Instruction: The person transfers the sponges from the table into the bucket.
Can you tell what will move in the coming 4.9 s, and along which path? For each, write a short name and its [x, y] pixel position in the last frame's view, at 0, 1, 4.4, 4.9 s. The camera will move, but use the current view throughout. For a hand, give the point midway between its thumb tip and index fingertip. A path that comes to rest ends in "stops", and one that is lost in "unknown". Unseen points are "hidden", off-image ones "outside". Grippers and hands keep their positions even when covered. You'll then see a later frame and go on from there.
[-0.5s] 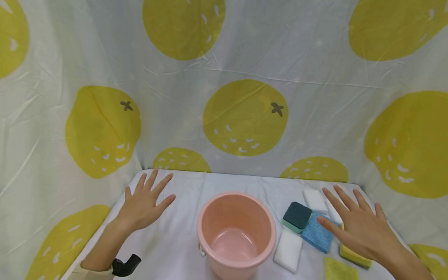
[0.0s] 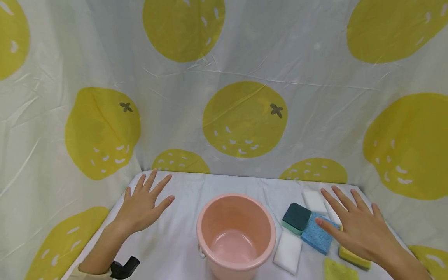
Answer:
left hand: [176, 187] [206, 200] [208, 214] [208, 214]
right hand: [327, 205] [339, 217] unknown

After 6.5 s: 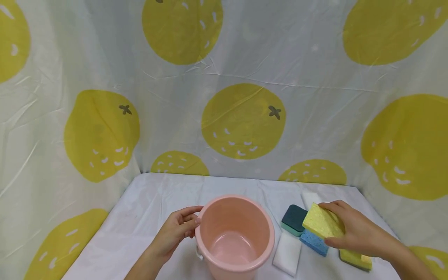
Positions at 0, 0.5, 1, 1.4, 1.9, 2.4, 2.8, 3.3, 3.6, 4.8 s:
pale yellow rectangular sponge: [328, 226] [319, 216] [297, 206] [275, 205] [258, 207] [251, 209] [245, 212] [240, 213] [231, 251] [231, 251]
right hand: [326, 225] [315, 214] [292, 204] [271, 202] [254, 206] [248, 209] [242, 211] [237, 213] [238, 212] [275, 211]

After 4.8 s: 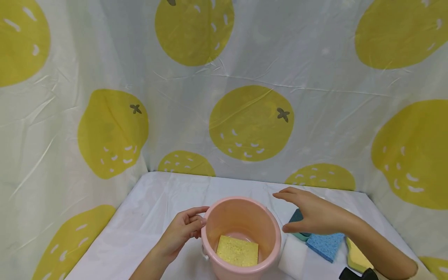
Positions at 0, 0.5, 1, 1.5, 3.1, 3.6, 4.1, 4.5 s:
yellow sponge with green scouring pad: [359, 256] [359, 256] [359, 256] [359, 256] hidden hidden [363, 244] [358, 236]
right hand: [281, 213] [296, 219] [313, 223] [335, 226] unknown

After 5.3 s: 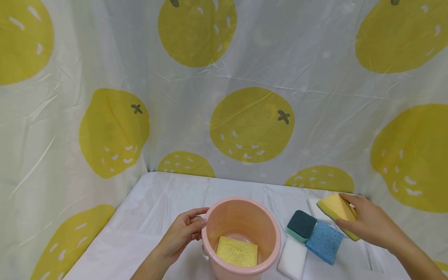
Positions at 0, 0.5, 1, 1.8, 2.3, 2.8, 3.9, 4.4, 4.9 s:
yellow sponge with green scouring pad: [339, 214] [321, 206] [300, 201] [256, 210] [241, 224] [237, 251] stops
right hand: [343, 208] [324, 203] [300, 197] [255, 208] [241, 224] [248, 218] [284, 213] [300, 217] [312, 225]

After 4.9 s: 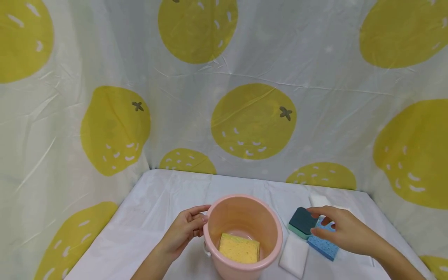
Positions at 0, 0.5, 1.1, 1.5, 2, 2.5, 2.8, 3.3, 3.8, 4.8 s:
white foam sponge: [294, 255] [294, 255] [294, 255] [294, 255] [300, 259] [306, 250] [310, 245] [312, 233] [313, 215] [293, 196]
right hand: [314, 222] [310, 237] [302, 248] [298, 256] [304, 261] [310, 251] [316, 247] [320, 237] [318, 218] [296, 200]

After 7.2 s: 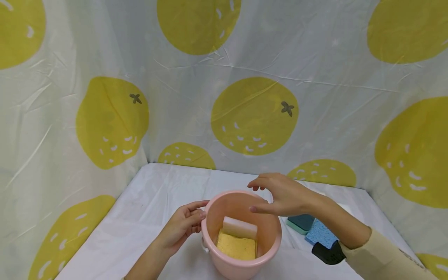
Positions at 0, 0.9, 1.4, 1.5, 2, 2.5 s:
right hand: [252, 200] [269, 201] [287, 201] [289, 201] [303, 203] [319, 207]

